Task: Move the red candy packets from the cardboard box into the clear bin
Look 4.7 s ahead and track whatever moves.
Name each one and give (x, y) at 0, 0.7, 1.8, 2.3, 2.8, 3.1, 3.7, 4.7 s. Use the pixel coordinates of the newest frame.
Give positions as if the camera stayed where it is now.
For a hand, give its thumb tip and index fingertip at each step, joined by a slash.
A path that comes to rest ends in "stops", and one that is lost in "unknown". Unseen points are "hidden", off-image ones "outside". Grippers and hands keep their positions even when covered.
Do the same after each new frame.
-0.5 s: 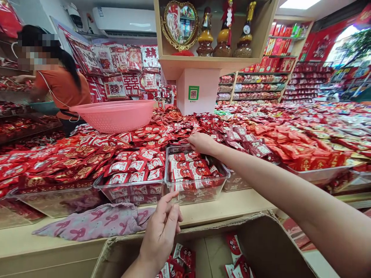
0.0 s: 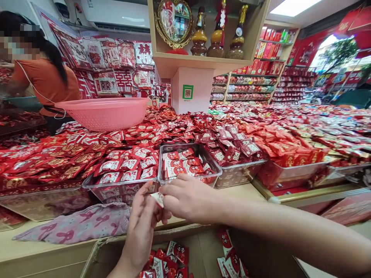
red and white candy packet: (158, 199) (162, 203) (175, 204) (198, 149) hidden hidden hidden hidden
left hand: (152, 199)/(152, 183) (161, 196)/(161, 192) (174, 202)/(177, 202) (172, 202)/(174, 197) (176, 211)/(181, 208) (177, 213)/(182, 210) (176, 212)/(181, 210) (180, 216)/(183, 210)
right hand: (168, 204)/(170, 201) (174, 218)/(169, 213) (183, 204)/(187, 206) (200, 146)/(202, 147) (196, 149)/(196, 148) (195, 148)/(195, 148) (188, 178)/(189, 178) outside/(199, 275)

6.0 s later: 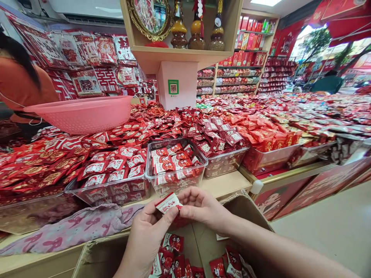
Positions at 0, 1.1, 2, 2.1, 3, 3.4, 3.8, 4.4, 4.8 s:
red and white candy packet: (169, 205) (178, 151) (177, 152) (177, 152) hidden hidden hidden hidden hidden
red and white candy packet: hidden hidden hidden hidden hidden (154, 149) (156, 150) (150, 166) (143, 187)
left hand: (178, 208)/(175, 199) (158, 199)/(160, 196) (164, 204)/(166, 202) (164, 205)/(166, 202) (165, 205)/(168, 203) (165, 206)/(168, 204) (165, 206)/(169, 205) (165, 206)/(169, 206) (124, 192)/(140, 180)
right hand: (179, 215)/(179, 203) (184, 150)/(180, 145) (183, 153)/(182, 153) (182, 156)/(182, 153) (175, 149)/(176, 146) (160, 152)/(159, 150) (159, 151)/(156, 151) (166, 147)/(165, 147) (158, 184)/(160, 186)

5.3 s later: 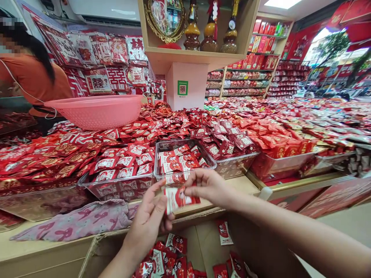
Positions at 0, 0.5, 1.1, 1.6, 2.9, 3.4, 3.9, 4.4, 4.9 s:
red and white candy packet: (182, 198) (170, 165) (173, 167) (171, 166) (173, 167) hidden hidden hidden hidden
left hand: (166, 196)/(165, 182) (163, 196)/(164, 187) (166, 197)/(167, 188) (166, 199)/(168, 189) (168, 201)/(170, 192) (168, 203)/(171, 192) (169, 203)/(172, 194) (170, 202)/(173, 197) (170, 203)/(173, 199)
right hand: (184, 190)/(189, 186) (173, 171)/(172, 171) (180, 166)/(184, 167) (174, 172)/(181, 169) (191, 169)/(191, 170) (185, 166)/(182, 167) (177, 167)/(181, 167) (170, 170)/(172, 165) (167, 170)/(174, 165)

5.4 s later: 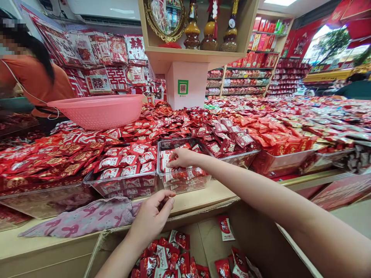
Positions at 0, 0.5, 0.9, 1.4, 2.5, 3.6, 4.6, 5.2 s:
right hand: (168, 169)/(173, 162) (175, 167)/(179, 165) (177, 166)/(181, 163) (181, 165)/(182, 164) (176, 162)/(179, 163) (176, 157)/(178, 156) (179, 154)/(177, 154) unknown

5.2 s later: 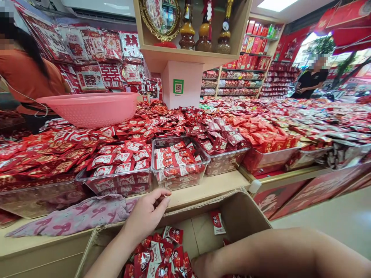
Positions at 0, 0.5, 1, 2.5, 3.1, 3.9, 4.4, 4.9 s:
red and white candy packet: hidden hidden hidden (179, 198) (191, 151) (165, 144) (164, 147) (159, 138)
left hand: (169, 198)/(173, 196) (170, 199)/(173, 197) (171, 197)/(174, 196) (177, 194)/(176, 196) (163, 188)/(166, 192) (169, 194)/(172, 205) (172, 194)/(174, 204) (163, 187)/(161, 177)

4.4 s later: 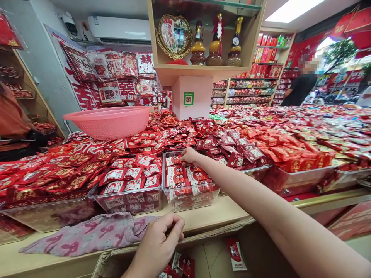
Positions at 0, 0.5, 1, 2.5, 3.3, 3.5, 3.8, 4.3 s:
red and white candy packet: (176, 160) (171, 153) (160, 205) (170, 211) (177, 215) stops
left hand: (186, 221)/(188, 233) (176, 213)/(173, 197) (166, 204)/(162, 200) (176, 208)/(171, 205) (183, 215)/(180, 210) stops
right hand: (178, 156)/(179, 159) (177, 154)/(179, 153) (179, 162)/(175, 163) (177, 169)/(179, 166) (187, 183)/(191, 182) (186, 183)/(189, 181) (182, 183)/(187, 179) (172, 176)/(177, 169)

